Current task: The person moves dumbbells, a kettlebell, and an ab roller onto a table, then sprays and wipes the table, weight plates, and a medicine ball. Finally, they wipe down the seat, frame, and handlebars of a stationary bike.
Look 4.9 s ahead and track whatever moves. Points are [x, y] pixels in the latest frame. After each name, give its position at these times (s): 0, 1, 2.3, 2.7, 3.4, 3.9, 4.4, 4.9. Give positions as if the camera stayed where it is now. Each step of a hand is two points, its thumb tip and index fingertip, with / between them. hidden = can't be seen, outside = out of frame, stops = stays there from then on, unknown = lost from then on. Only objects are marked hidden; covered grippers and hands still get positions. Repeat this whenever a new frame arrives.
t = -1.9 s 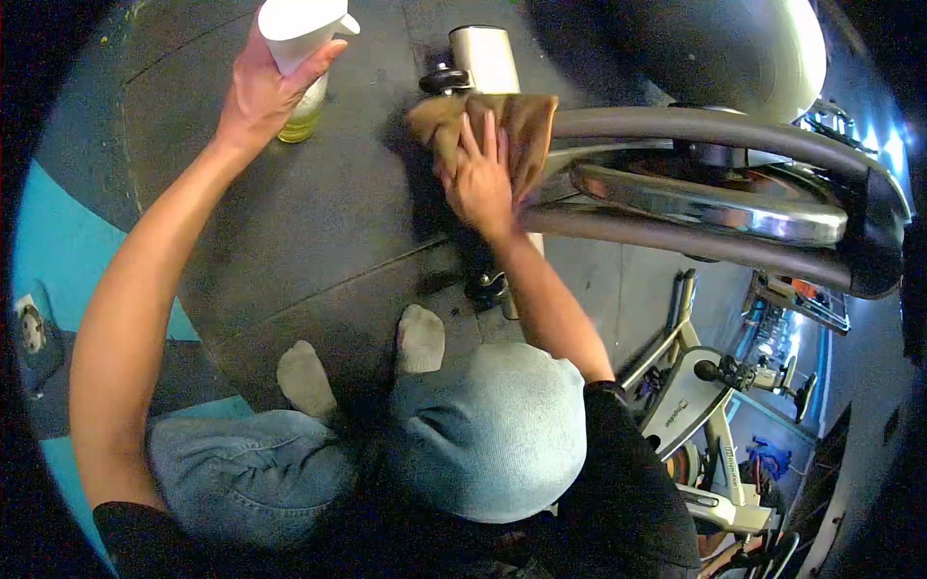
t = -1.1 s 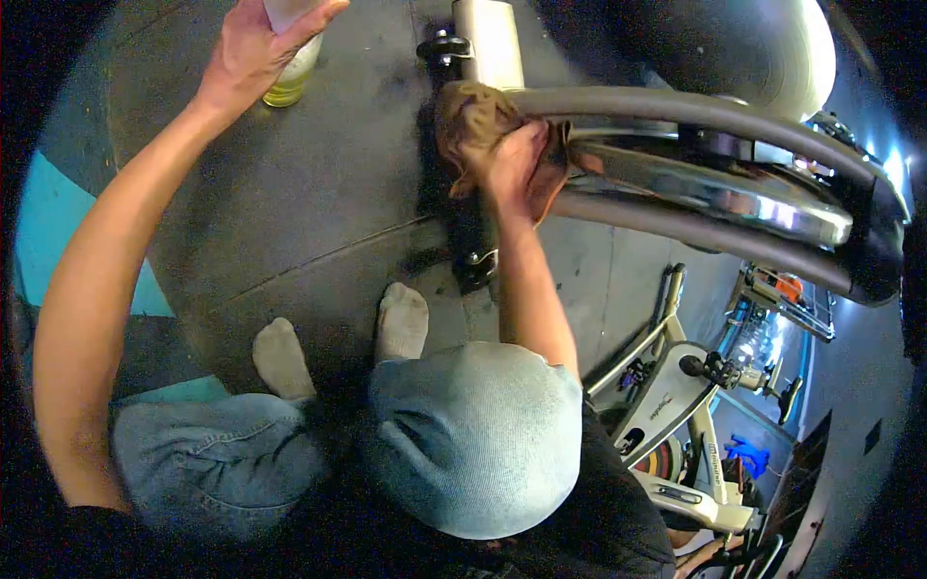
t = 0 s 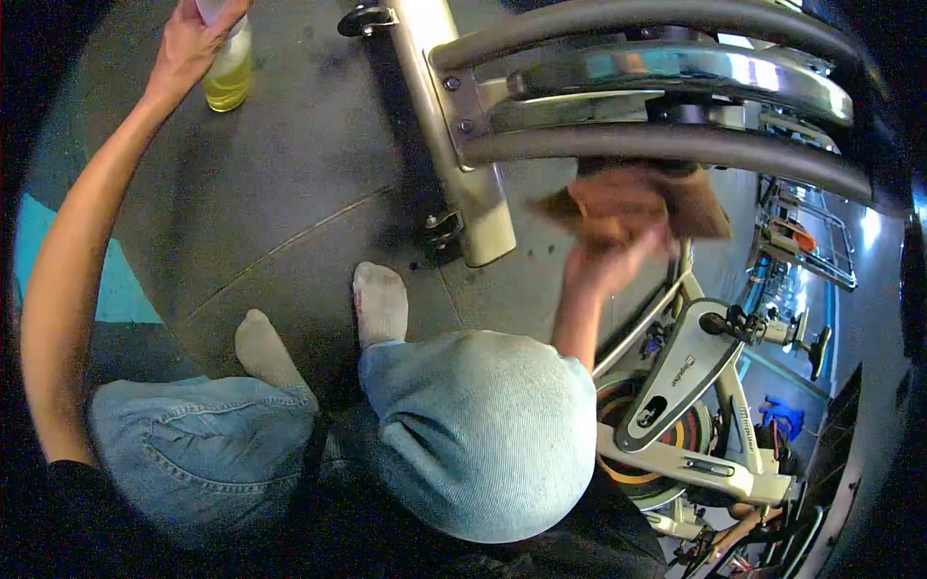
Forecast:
spray bottle with white top and yellow liquid: [226, 51] [224, 54] [223, 9] [230, 37] [219, 50] [253, 52] [225, 42] [224, 45]
brown cleaning cloth: [632, 203] [412, 74] outside [394, 98] [492, 77] [495, 54] [463, 174] [758, 150]
left hand: [234, 15]/outside outside [225, 0]/outside [247, 4]/outside [245, 27]/[220, 1] [270, 41]/[254, 2] [248, 11]/outside [247, 13]/outside
right hand: [650, 224]/[633, 194] [401, 86]/[405, 51] outside [387, 124]/[404, 100] [448, 44]/[455, 58] [463, 26]/[472, 31] [520, 168]/[502, 147] [694, 121]/[742, 103]

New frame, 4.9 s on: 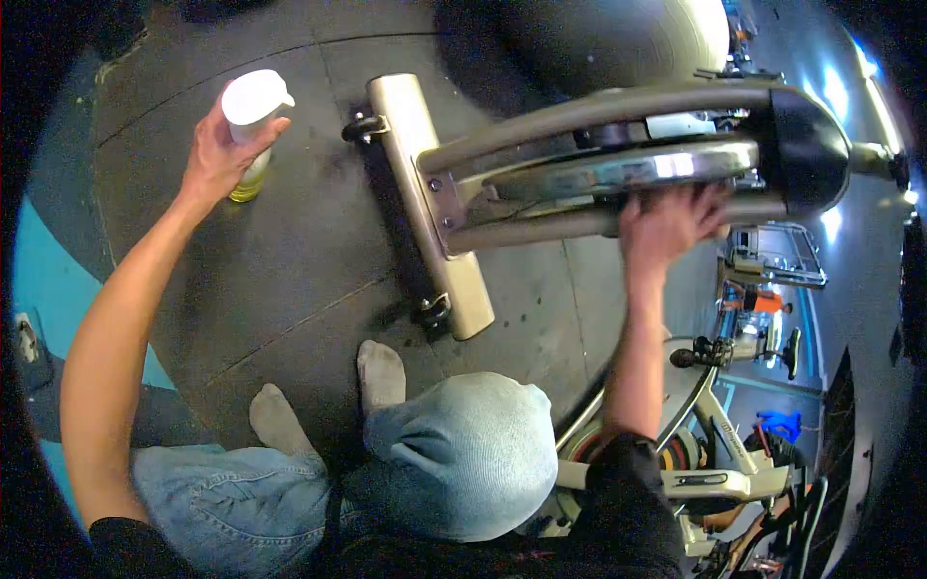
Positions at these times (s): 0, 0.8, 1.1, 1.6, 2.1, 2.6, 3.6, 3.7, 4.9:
spray bottle with white top and yellow liquid: [251, 142] [257, 132] [270, 129] [278, 126] [255, 141] [228, 157] [253, 181] stops
brown cleaning cloth: [678, 210] [816, 102] [639, 69] [583, 75] [414, 168] [455, 214] [456, 270] [456, 276] [472, 278]
left hand: [281, 123]/[260, 89] [274, 124]/[263, 98] [273, 127]/[264, 100] [279, 129]/[270, 100] [274, 135]/[266, 109] [242, 139]/[233, 117] outside outside [493, 569]/[501, 554]
right hand: [626, 200]/[662, 176] [757, 111]/[764, 93] [616, 68]/[614, 72] [538, 101]/[550, 105] [386, 200]/[397, 175] [411, 243]/[429, 211] [476, 281]/[473, 267] [480, 277]/[478, 264] [482, 285]/[486, 271]

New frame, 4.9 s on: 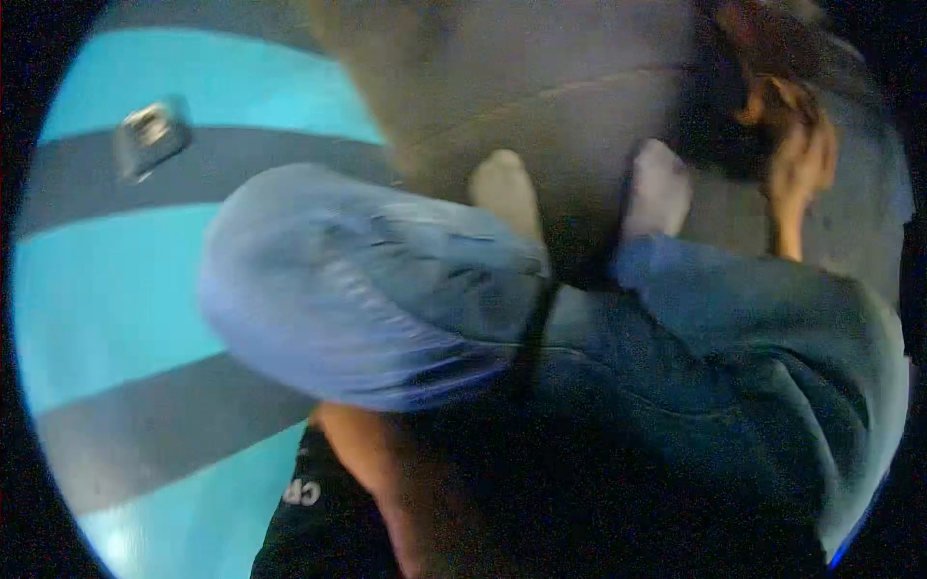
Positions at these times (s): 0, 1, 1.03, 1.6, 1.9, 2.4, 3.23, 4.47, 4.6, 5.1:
brown cleaning cloth: [782, 101] hidden hidden [830, 187] hidden hidden hidden hidden hidden hidden
left hand: [526, 573]/[566, 555] [605, 423]/[613, 387] [608, 417]/[615, 382] outside unknown

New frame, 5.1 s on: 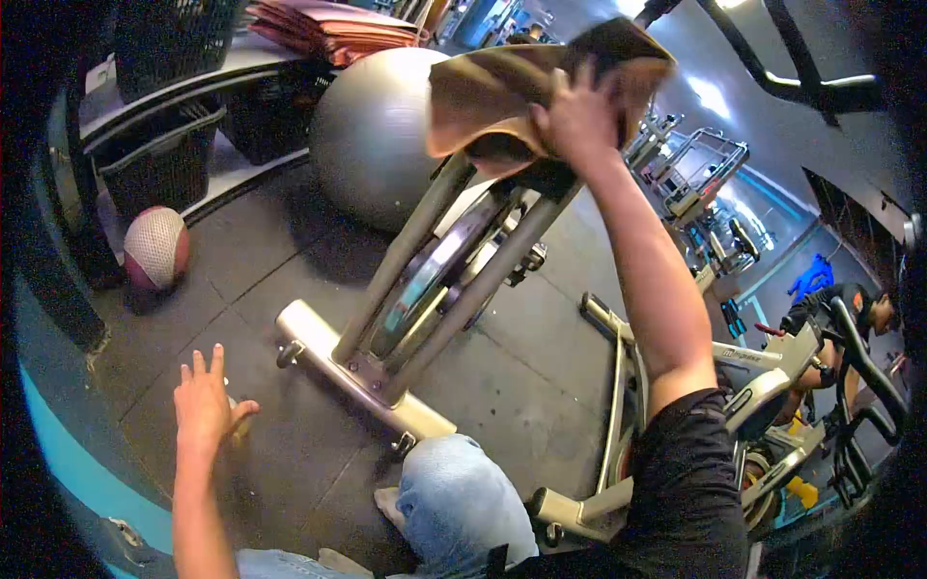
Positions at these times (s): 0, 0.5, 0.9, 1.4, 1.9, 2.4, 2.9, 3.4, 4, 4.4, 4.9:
spray bottle with white top and yellow liquid: [237, 417] [226, 411] [225, 407] [222, 400] [248, 387] [60, 222] hidden hidden outside outside outside
brown cleaning cloth: [543, 98] [578, 281] [632, 152] [565, 139] [624, 177] [773, 112] [779, 82] hidden hidden hidden outside
left hand: [251, 410]/[214, 348] [228, 417]/[196, 371] [228, 417]/[207, 385] [227, 396]/[205, 384] [231, 349]/[203, 330] unknown
right hand: [524, 115]/[551, 86] [623, 247]/[599, 239] [664, 117]/[659, 124] [575, 131]/[601, 115] [670, 179]/[651, 174] [805, 132]/[786, 138] [790, 74]/[788, 109] unknown

